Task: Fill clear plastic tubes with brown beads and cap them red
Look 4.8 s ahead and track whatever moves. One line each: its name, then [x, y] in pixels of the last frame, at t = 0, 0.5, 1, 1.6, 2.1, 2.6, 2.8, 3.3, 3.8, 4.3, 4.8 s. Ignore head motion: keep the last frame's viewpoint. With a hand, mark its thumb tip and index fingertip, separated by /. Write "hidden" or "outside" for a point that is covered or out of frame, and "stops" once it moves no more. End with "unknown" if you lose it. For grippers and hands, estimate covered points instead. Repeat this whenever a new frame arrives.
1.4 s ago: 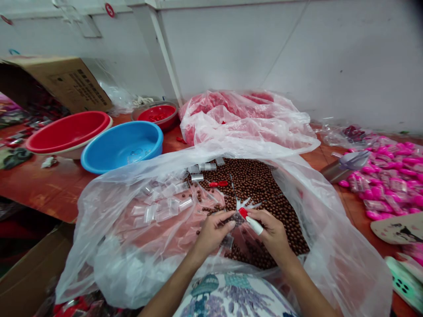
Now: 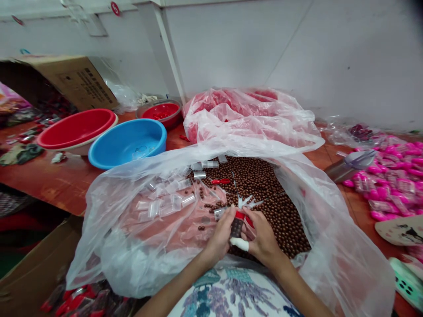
clear plastic tube of brown beads: [237, 227] [232, 226] [232, 226] [233, 228] [222, 235] [226, 237] stops
red plastic cap: [241, 217] [237, 214] [237, 212] [236, 217] [221, 223] [217, 232] stops
red plastic cap: [221, 181] [221, 181] [221, 181] [221, 181] [221, 181] [214, 183] [220, 185] [263, 208] [267, 230] [266, 225] [262, 209]
clear plastic tube of brown beads: hidden hidden hidden hidden hidden hidden [204, 180] [212, 177] [219, 185] [231, 195] [243, 199]
left hand: [235, 208]/[242, 212] [231, 208]/[237, 205] [228, 210]/[235, 204] [230, 211]/[236, 204] [215, 195]/[220, 196] [202, 179]/[207, 171] [203, 179]/[208, 170] [212, 180]/[214, 170] [218, 185]/[219, 180] [232, 194]/[229, 190] [241, 202]/[241, 195]
right hand: [237, 239]/[242, 210] [246, 232]/[250, 212] [237, 233]/[246, 205] [235, 234]/[234, 211] [224, 249]/[222, 217] [229, 187]/[219, 180] [228, 189]/[223, 185] [257, 212]/[259, 201] [267, 231]/[263, 232] [278, 237]/[263, 218] [264, 215]/[262, 205]

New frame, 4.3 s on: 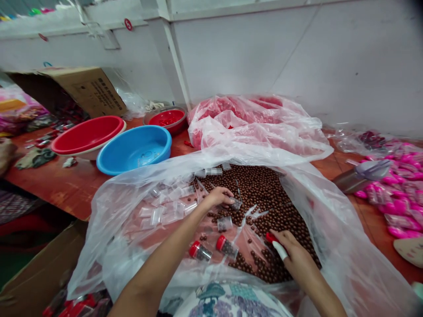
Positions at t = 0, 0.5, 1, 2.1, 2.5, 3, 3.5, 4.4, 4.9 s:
red plastic cap: [272, 238] [267, 221] [260, 212] [255, 216] [255, 219] [253, 220] [247, 227] [243, 234] [241, 228]
clear plastic tube of brown beads: [235, 203] [248, 210] [253, 219] [251, 225] [251, 228] [249, 228] [246, 238] [239, 245] [241, 241]
left hand: [236, 203]/[233, 198] [245, 213]/[246, 204] [251, 229]/[253, 217] [253, 234]/[252, 220] [252, 236]/[254, 223] [251, 236]/[251, 222] [243, 216]/[254, 239] [239, 214]/[250, 246] [238, 214]/[256, 237]
right hand: [285, 252]/[269, 230] [270, 228]/[267, 216] [268, 220]/[266, 204] [252, 238]/[256, 211] [253, 238]/[255, 214] [249, 240]/[253, 215] [246, 246]/[246, 223] [247, 246]/[239, 224] [251, 237]/[242, 222]

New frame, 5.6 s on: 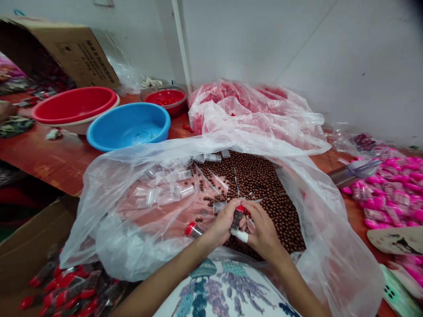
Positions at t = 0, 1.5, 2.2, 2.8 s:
red plastic cap: [241, 209] [248, 203] [244, 207] [240, 213]
left hand: [239, 199]/[249, 209] [240, 203]/[246, 199] [236, 199]/[250, 209] [233, 201]/[244, 218]
right hand: [239, 228]/[241, 205] [254, 212]/[251, 202] [236, 227]/[245, 200] [240, 226]/[240, 205]

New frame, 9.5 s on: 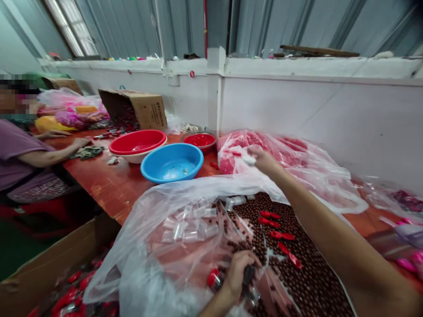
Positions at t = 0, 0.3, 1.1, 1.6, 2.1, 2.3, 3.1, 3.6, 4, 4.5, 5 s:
clear plastic tube of brown beads: [249, 275] [248, 278] [256, 279] [257, 275] [260, 278] [260, 279] [259, 287] [262, 289] [266, 291] [267, 291] [265, 300]
red plastic cap: [282, 235] [282, 235] [283, 241] [272, 263] [281, 279] [278, 277] [268, 276] [279, 280] [273, 274] [272, 277] [270, 287]
left hand: [253, 262]/[261, 268] [255, 261]/[260, 268] [262, 256]/[269, 263] [259, 245]/[270, 252] [275, 259]/[277, 261] [270, 253]/[276, 259] [268, 254]/[279, 268] [275, 266]/[282, 264] [268, 252]/[281, 259] [272, 266]/[278, 257] [268, 261]/[283, 263]
right hand: [249, 165]/[246, 159] [270, 186]/[263, 178] [286, 244]/[279, 236] [284, 274]/[275, 261] [285, 271]/[276, 270] [285, 273]/[278, 271] [296, 300]/[274, 276] [283, 284]/[284, 277] [275, 302]/[279, 263] [281, 297]/[274, 270] [276, 309]/[277, 276]

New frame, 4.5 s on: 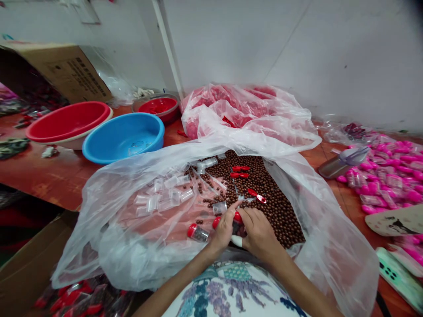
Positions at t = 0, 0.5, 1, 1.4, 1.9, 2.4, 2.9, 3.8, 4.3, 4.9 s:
clear plastic tube of brown beads: [235, 226] [232, 233] [227, 231] [223, 229] stops
red plastic cap: [237, 217] [234, 224] [233, 229] [218, 219] stops
red plastic cap: [239, 175] [239, 175] [239, 175] [240, 176] [239, 182] [242, 194] [242, 193] [262, 178] stops
red plastic cap: [256, 195] [256, 195] [256, 195] [256, 195] [254, 193] [254, 200] [257, 197] [257, 205] [261, 207] [257, 209]
clear plastic tube: hidden hidden hidden hidden hidden hidden hidden hidden [216, 174] [225, 173]
left hand: [233, 210]/[240, 201] [227, 208]/[243, 205] [229, 208]/[240, 203] [235, 179]/[241, 172] [238, 188]/[240, 181] [245, 198]/[245, 194] [243, 198]/[244, 195] [196, 190]/[197, 180] [220, 175]/[221, 172] [231, 172]/[229, 170]
right hand: [241, 229]/[236, 212] [236, 239]/[234, 217] [234, 232]/[228, 224] [243, 216]/[235, 207] [259, 204]/[254, 195] [258, 207]/[254, 201] [259, 206]/[259, 194] [257, 210]/[255, 197] [267, 215]/[260, 203] [264, 217]/[256, 204]

